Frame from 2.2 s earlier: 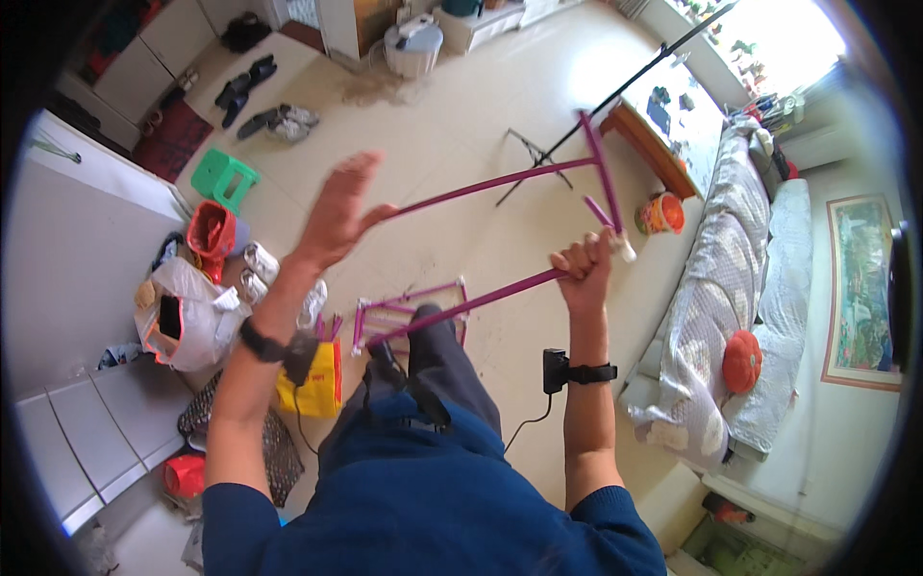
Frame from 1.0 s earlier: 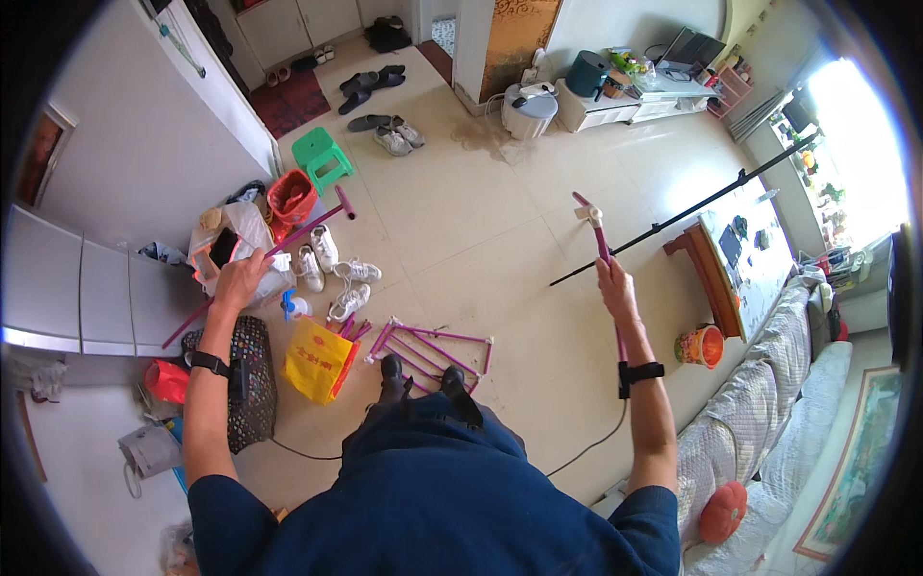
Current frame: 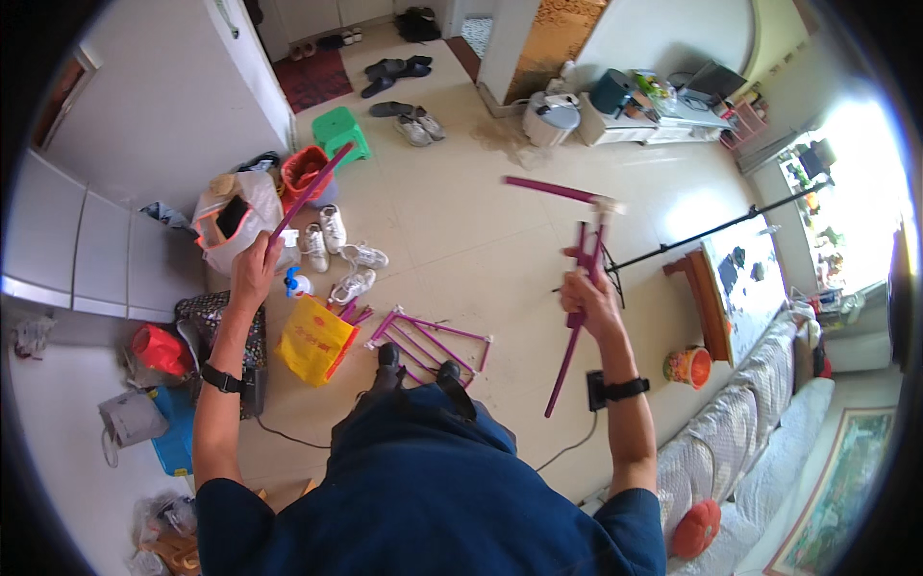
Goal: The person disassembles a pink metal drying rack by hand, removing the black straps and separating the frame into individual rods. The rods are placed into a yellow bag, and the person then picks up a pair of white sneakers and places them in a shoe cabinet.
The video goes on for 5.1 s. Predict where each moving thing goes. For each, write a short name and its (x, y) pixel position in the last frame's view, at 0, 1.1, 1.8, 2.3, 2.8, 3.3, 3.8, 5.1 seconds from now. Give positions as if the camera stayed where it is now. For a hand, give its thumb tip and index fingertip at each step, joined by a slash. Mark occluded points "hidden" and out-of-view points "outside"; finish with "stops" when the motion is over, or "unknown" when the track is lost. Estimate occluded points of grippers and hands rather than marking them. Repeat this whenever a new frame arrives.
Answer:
thin pink rod: (277, 233) (347, 246) (358, 337) (341, 327) (337, 303) (335, 291) hidden hidden
long pink rod: (578, 317) (436, 274) (457, 351) (455, 336) (444, 307) (358, 278) (378, 315) hidden
short pink tube: (580, 259) (439, 286) (466, 365) (494, 363) (450, 320) (353, 284) (375, 294) hidden
short pink rod with white connector: (560, 190) (368, 240) (376, 340) (365, 312) (394, 289) (330, 268) hidden hidden
left hand: (282, 240)/(277, 238) (357, 259)/(352, 279) (354, 357)/(350, 389) (354, 333)/(351, 358) (381, 298)/(383, 313) (331, 270)/(340, 276) (346, 306)/(343, 307) (304, 346)/(308, 342)
right hand: (570, 268)/(562, 253) (437, 307)/(452, 305) (469, 382)/(470, 366) (500, 380)/(507, 371) (443, 331)/(443, 336) (346, 291)/(348, 291) (368, 331)/(373, 326) (317, 337)/(313, 333)

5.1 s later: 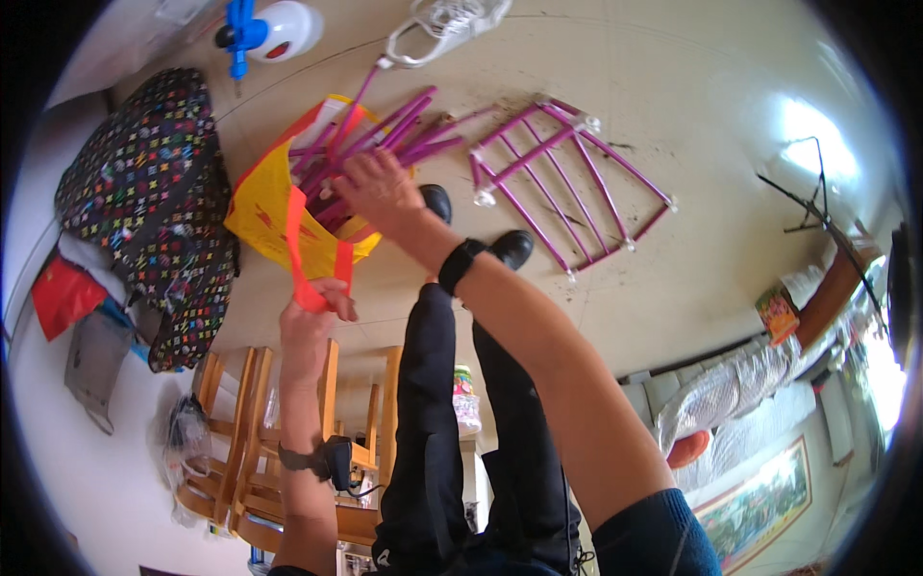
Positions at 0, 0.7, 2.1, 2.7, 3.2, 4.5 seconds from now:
yellow bag with orange handles: (296, 202) (326, 194) (326, 194) (326, 194) (326, 194) (302, 189)
pink rack frame: (567, 184) (577, 211) (570, 211) stops
long pink rod: hidden hidden (668, 213) (660, 414) (618, 403) hidden
short pink rod with white connector: hidden hidden (731, 209) (644, 346) (595, 382) hidden
left hand: (334, 317)/(342, 284) (462, 305)/(464, 287) (555, 224)/(552, 191) (654, 362)/(631, 348) (604, 344)/(593, 372) (372, 244)/(364, 227)
right hand: (360, 194)/(346, 179) (535, 188)/(532, 189) (677, 200)/(685, 205) (677, 448)/(661, 432) (626, 442)/(608, 428) (383, 199)/(368, 187)

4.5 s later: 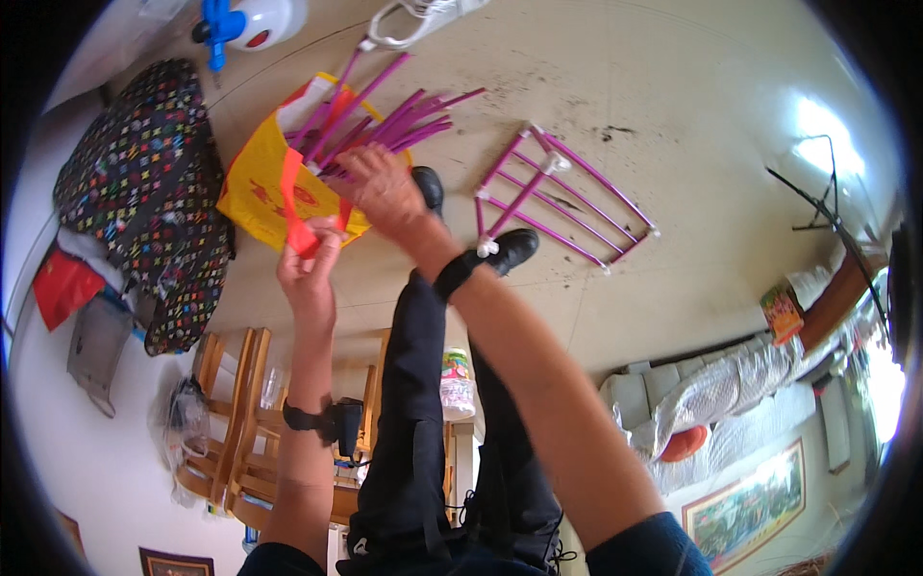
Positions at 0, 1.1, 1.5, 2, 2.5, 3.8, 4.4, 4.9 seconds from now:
yellow bag with orange handles: (286, 176) (337, 188) stops
pink rack frame: (562, 194) (583, 242) (590, 259) (606, 250) (640, 261) (677, 308) (660, 258) (633, 240)
left hand: (335, 234)/(328, 217) (518, 209)/(508, 192) (426, 324)/(420, 300) (412, 385)/(407, 368) (433, 357)/(428, 338) (546, 457)/(539, 439) (666, 332)/(656, 318) (671, 303)/(650, 302)
right hand: (356, 185)/(341, 174) (690, 337)/(685, 333) (674, 387)/(677, 383) (677, 373)/(674, 368) (734, 335)/(728, 339) (731, 370)/(731, 367) (717, 302)/(713, 301) (708, 390)/(703, 387)

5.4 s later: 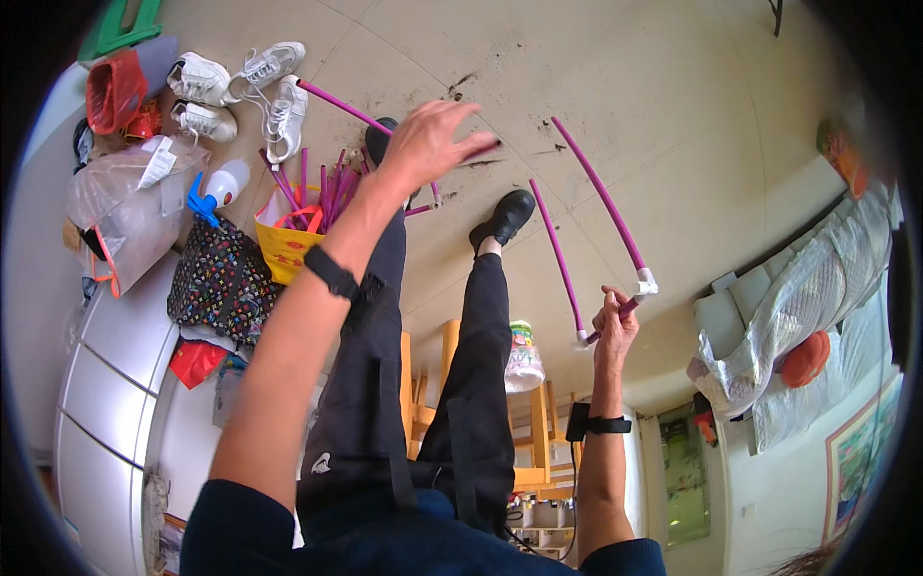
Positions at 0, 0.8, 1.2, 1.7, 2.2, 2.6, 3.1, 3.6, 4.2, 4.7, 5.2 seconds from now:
pair of thin pink rods: (349, 108) (366, 151) (327, 197) (336, 133) (374, 254) (461, 272) (456, 293) hidden hidden hidden outside
long pink rod: (601, 190) (619, 245) (607, 243) (602, 242) (657, 287) (673, 309) (710, 325) (749, 469) hidden hidden outside
long pink rod: (558, 255) (555, 299) (540, 300) (526, 302) (576, 340) (597, 359) (630, 370) (635, 521) outside outside hidden
short pink rod with two white connectors: (616, 312) (603, 354) (597, 363) (596, 385) (628, 415) (641, 427) (665, 438) (709, 533) hidden hidden outside
left hand: (472, 135)/(465, 111) (351, 186)/(365, 154) (312, 195)/(302, 186) (322, 124)/(319, 121) (378, 221)/(373, 223) (453, 243)/(446, 262) (445, 276)/(446, 293) outside/(658, 564) unknown
right hand: (611, 293)/(604, 289) (607, 334)/(600, 329) (603, 341)/(597, 334) (602, 364)/(596, 354) (635, 398)/(626, 388) (645, 409)/(638, 399) (672, 421)/(666, 413) (718, 525)/(709, 526) outside/(780, 555) outside unknown

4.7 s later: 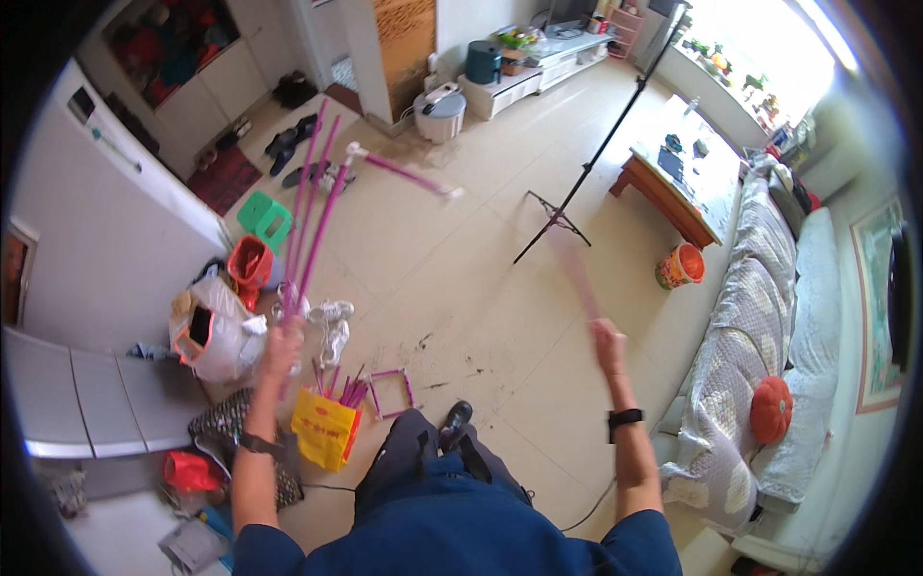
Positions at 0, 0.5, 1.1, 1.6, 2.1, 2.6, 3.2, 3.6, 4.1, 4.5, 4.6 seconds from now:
pair of thin pink rods: (303, 230) (297, 327) (266, 333) (266, 340) (256, 423) (274, 434) (264, 428) (277, 409) (361, 413) (399, 417) (402, 413)
long pink rod: (320, 233) (311, 343) (288, 355) (291, 361) (268, 426) (284, 443) (277, 453) (289, 429) (366, 417) (400, 425) (403, 421)
long pink rod: (586, 295) (420, 251) (312, 335) (294, 340) (324, 366) (371, 385) (383, 425) (375, 382) (453, 422) (475, 479) (474, 472)
short pink rod with two white connectors: (405, 173) (447, 296) (411, 275) (395, 261) (421, 322) (424, 332) (443, 343) (431, 330) (434, 388) (457, 413) (457, 413)
left hand: (297, 321)/(303, 337) (264, 410)/(272, 420) (275, 425)/(281, 427) (288, 434)/(296, 434) (248, 464)/(243, 465) (261, 486)/(259, 489) (237, 494)/(234, 485) (260, 474)/(256, 471) (353, 446)/(354, 446) (393, 442)/(395, 444) (396, 441)/(397, 443)
right hand: (596, 319)/(595, 320) (432, 304)/(426, 296) (299, 339)/(308, 356) (279, 343)/(287, 357) (372, 394)/(376, 385) (383, 389)/(388, 378) (393, 409)/(400, 398) (392, 385)/(398, 373) (460, 448)/(465, 447) (470, 497)/(475, 499) (467, 489)/(473, 491)

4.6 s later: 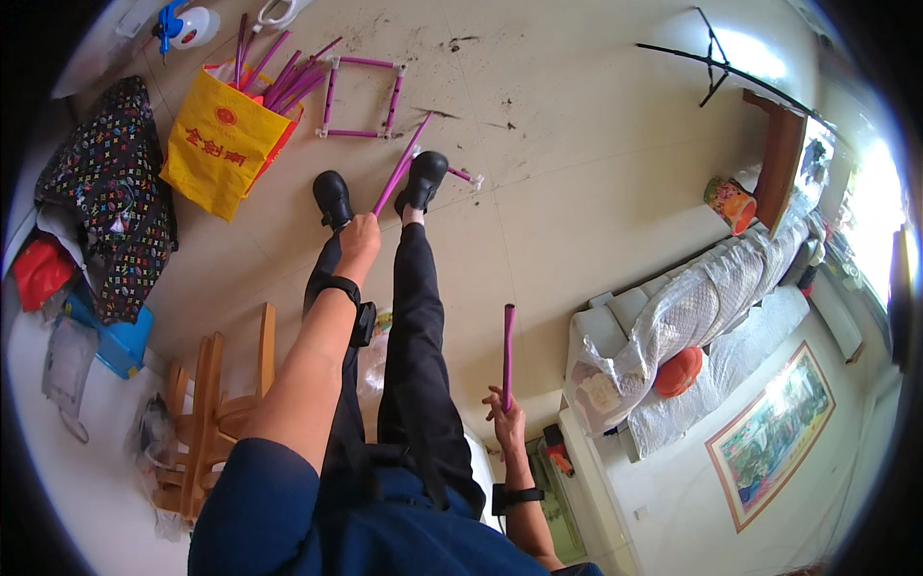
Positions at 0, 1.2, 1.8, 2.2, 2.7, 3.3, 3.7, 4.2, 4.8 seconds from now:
yellow bag with orange handles: (228, 141) (228, 141) (205, 132) (193, 147) (186, 142) (250, 108) (215, 126) (203, 104) (174, 84)
pair of thin pink rods: (399, 167) (376, 112) (391, 70) (339, 63) hidden hidden hidden hidden hidden
long pink rod: (395, 183) (408, 115) (391, 70) (339, 63) hidden hidden hidden hidden hidden
long pink rod: (508, 359) (454, 157) (391, 70) (339, 63) hidden hidden hidden hidden hidden
short pink rod with two white connectors: (453, 170) (453, 170) (453, 170) (453, 170) (453, 170) (445, 133) (438, 102) (263, 82) (222, 84)
left hand: (369, 222)/(367, 224) (369, 178)/(376, 186) (246, 95)/(237, 87) (214, 153)/(212, 150) (202, 163)/(204, 154) (297, 136)/(296, 126) (259, 135)/(257, 126) (232, 138)/(231, 126) (200, 125)/(199, 118)
right hand: (494, 393)/(492, 387) (449, 147)/(438, 150) (439, 112)/(443, 101) (357, 56)/(346, 53) (224, 144)/(212, 131) (397, 150)/(398, 139) (454, 83)/(449, 72) (307, 64)/(302, 58) (236, 109)/(245, 102)

